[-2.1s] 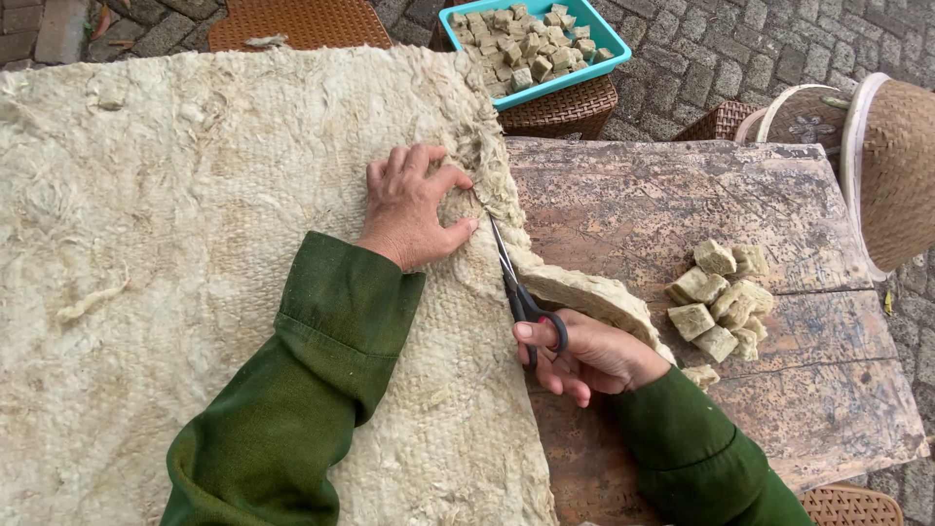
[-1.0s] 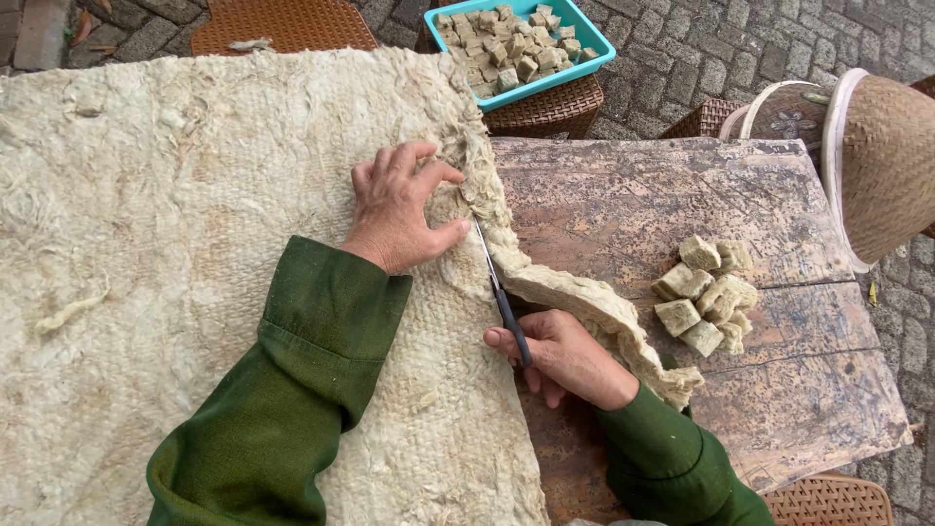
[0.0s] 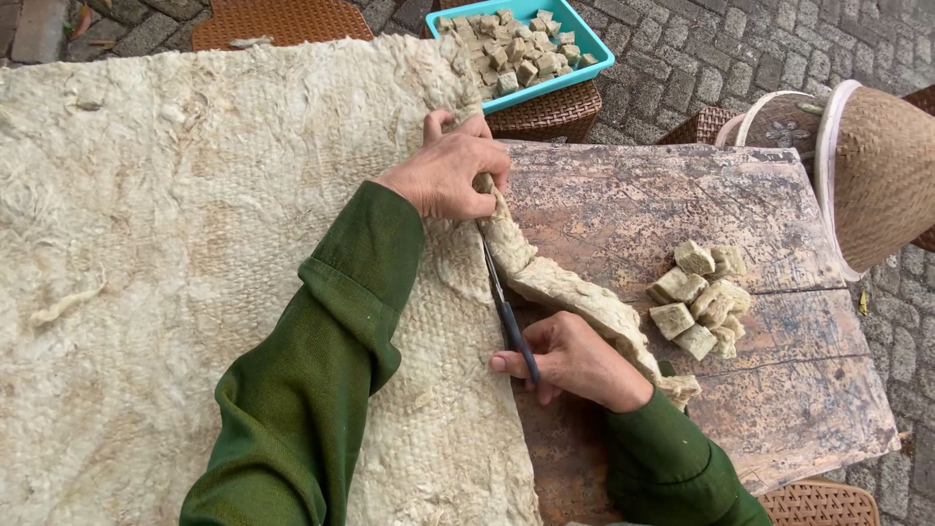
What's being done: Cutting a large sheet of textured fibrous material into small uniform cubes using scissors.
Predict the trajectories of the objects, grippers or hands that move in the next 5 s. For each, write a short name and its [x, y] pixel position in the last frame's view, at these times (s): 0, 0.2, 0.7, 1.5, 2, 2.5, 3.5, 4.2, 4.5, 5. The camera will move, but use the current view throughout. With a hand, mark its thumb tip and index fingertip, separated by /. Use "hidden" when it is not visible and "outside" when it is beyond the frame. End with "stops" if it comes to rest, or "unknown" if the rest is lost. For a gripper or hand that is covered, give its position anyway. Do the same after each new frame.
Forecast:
black-handled scissors: [503, 307] [501, 318] [503, 318] [530, 347] [509, 328] [498, 303] [495, 282] [500, 278] [506, 274] [505, 269]
large beige fibrous sheet: [241, 275] [238, 281] [253, 280] stops
right hand: [494, 360]/[524, 381] [489, 379]/[527, 389] [493, 376]/[517, 386] [523, 392]/[527, 388] [500, 382]/[532, 384] [484, 349]/[540, 370] [487, 325]/[513, 349] [490, 320]/[515, 334] [496, 317]/[530, 332] [496, 309]/[519, 323]

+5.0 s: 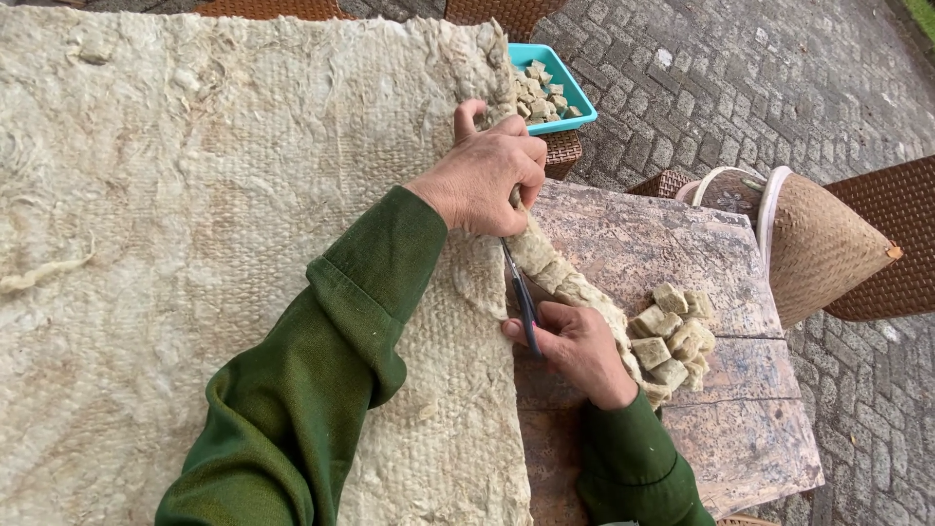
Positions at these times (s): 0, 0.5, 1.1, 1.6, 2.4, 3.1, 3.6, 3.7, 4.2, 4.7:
black-handled scissors: [519, 285] [511, 289] [511, 280] [513, 279] [504, 271] [495, 268] [493, 260] [494, 261] [495, 263] [496, 253]
large beige fibrous sheet: [251, 266] [244, 271] [246, 268] [247, 269] [246, 265] [239, 263] [237, 268] [236, 268] [230, 277] [230, 281]
left hand: [508, 213]/[511, 216] [497, 192]/[508, 205] [495, 188]/[512, 198] [495, 194]/[510, 204] [504, 195]/[515, 204] [489, 159]/[499, 171] [497, 161]/[506, 171] [500, 158]/[506, 171] [503, 165]/[509, 179] [506, 173]/[513, 186]
right hand: [508, 327]/[527, 344] [503, 331]/[513, 347] [500, 323]/[519, 341] [501, 323]/[522, 346] [492, 307]/[505, 333] [482, 311]/[508, 342] [480, 299]/[510, 335] [480, 301]/[512, 336] [479, 304]/[502, 338] [480, 291]/[498, 323]

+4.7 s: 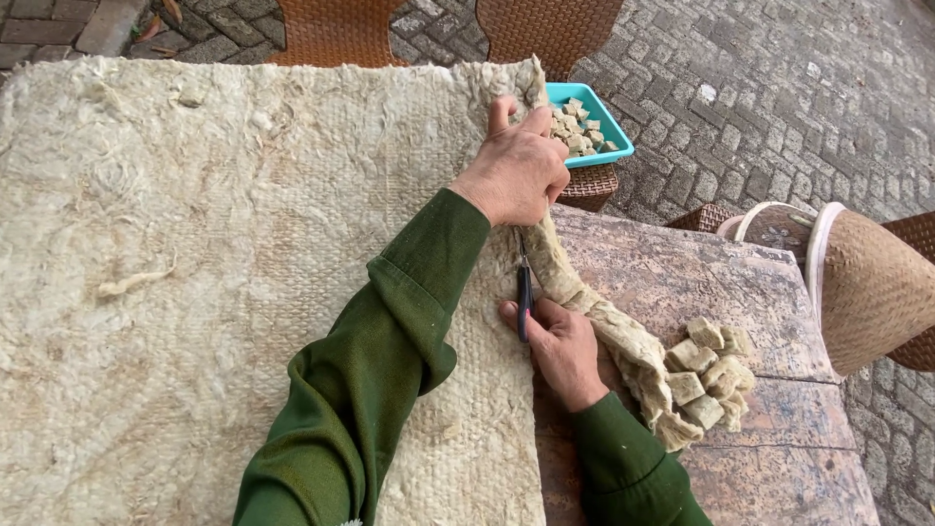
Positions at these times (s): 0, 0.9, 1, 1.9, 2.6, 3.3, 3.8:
left hand: [533, 197]/[540, 209] [526, 169]/[538, 188] [525, 167]/[536, 187] [529, 171]/[538, 188] [531, 175]/[539, 193] [533, 189]/[540, 200] [538, 204]/[546, 206]
right hand: [507, 307]/[525, 339] [508, 319]/[538, 347] [510, 320]/[541, 349] [506, 316]/[547, 343] [503, 288]/[532, 320] [505, 283]/[520, 321] [506, 281]/[532, 324]

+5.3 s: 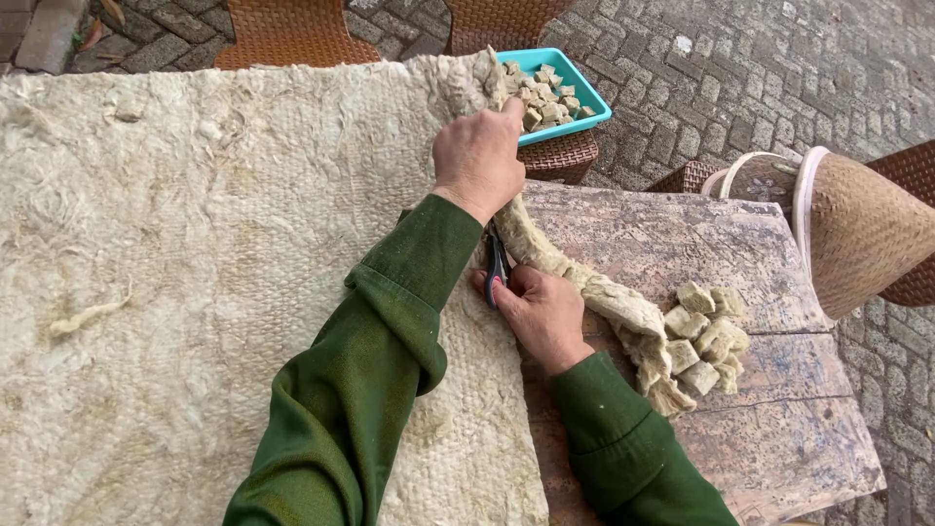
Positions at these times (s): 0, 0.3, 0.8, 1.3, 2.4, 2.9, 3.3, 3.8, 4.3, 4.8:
black-handled scissors: [494, 251] [501, 259] [508, 275] [493, 248] [486, 237] [490, 238] [489, 230] [488, 233] [489, 228] [484, 225]
large beige fibrous sheet: [260, 295] [270, 290] [278, 288] [289, 280] [250, 300] [247, 299] stops
left hand: [497, 147]/[506, 125] [488, 137]/[503, 120] [490, 139]/[501, 129] [498, 146]/[511, 139] [498, 129]/[504, 112] [516, 147]/[491, 131] [434, 130]/[448, 121] [455, 168]/[452, 163] [459, 167]/[460, 165] [461, 183]/[458, 173]
right hand: [484, 279]/[517, 299] [482, 295]/[534, 320] [487, 331]/[555, 356] [472, 280]/[525, 307] [472, 255]/[504, 281] [478, 254]/[503, 280] [483, 264]/[509, 301] [482, 265]/[513, 315] [493, 261]/[512, 308] [473, 245]/[500, 292]

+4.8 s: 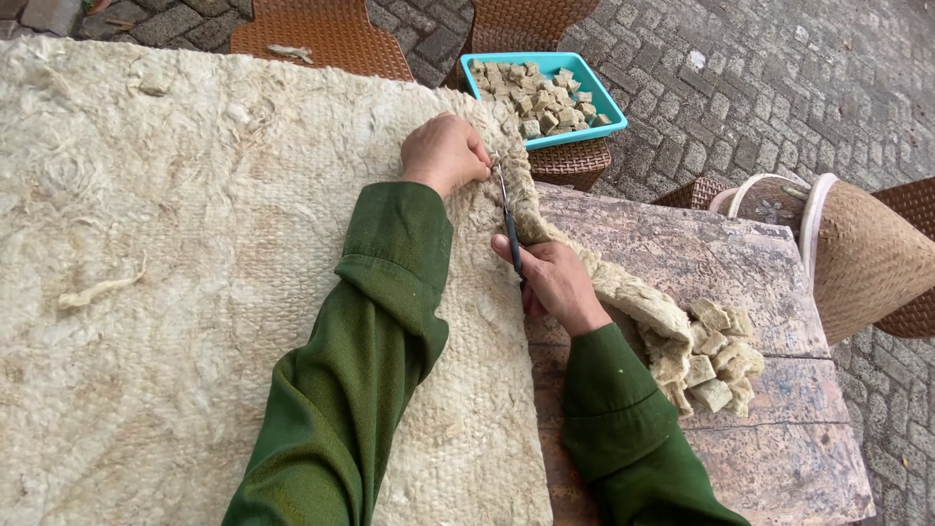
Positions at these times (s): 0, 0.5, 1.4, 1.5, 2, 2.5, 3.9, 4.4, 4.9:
black-handled scissors: [508, 221] [510, 211] [511, 215] [511, 212] [510, 204] [513, 200] [645, 204] [576, 236] [535, 207]
large beige fibrous sheet: [267, 288] [271, 292] [275, 294] [273, 295] [276, 294] [273, 286] [285, 297] stops
left hand: [484, 178]/[482, 168] [490, 175]/[483, 168] [492, 163]/[487, 158] [490, 166]/[487, 161] [489, 178]/[487, 172] [463, 114]/[463, 111] [547, 171]/[546, 146] [547, 136]/[551, 115] [550, 132]/[562, 109]
right hand: [497, 240]/[520, 288] [500, 234]/[529, 291] [498, 244]/[521, 282] [502, 240]/[527, 287] [495, 224]/[521, 266] [498, 238]/[520, 267] [605, 284]/[598, 258] [579, 288]/[609, 304] [532, 236]/[563, 293]

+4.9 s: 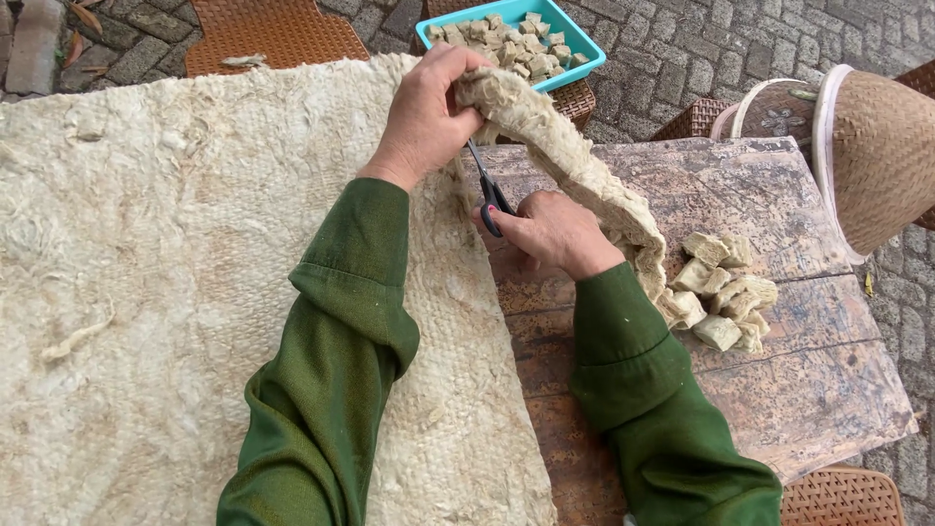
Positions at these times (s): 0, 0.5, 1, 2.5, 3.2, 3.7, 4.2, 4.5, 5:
black-handled scissors: [485, 181] [481, 181] [454, 127] [475, 146] [472, 140] stops
left hand: [485, 103]/[488, 78] [491, 108]/[497, 81] [514, 154]/[526, 129] [410, 29]/[409, 39] [415, 36]/[412, 43] [416, 33]/[411, 39] [417, 34]/[413, 43] [416, 36]/[412, 47] [416, 43]/[417, 50]
right hand: [485, 210]/[529, 262] [480, 206]/[518, 246] [498, 190]/[500, 212] [476, 212]/[486, 198] [470, 199]/[486, 179] [472, 196]/[493, 182] [472, 195]/[489, 184] [471, 195]/[493, 188] [481, 182]/[488, 184]

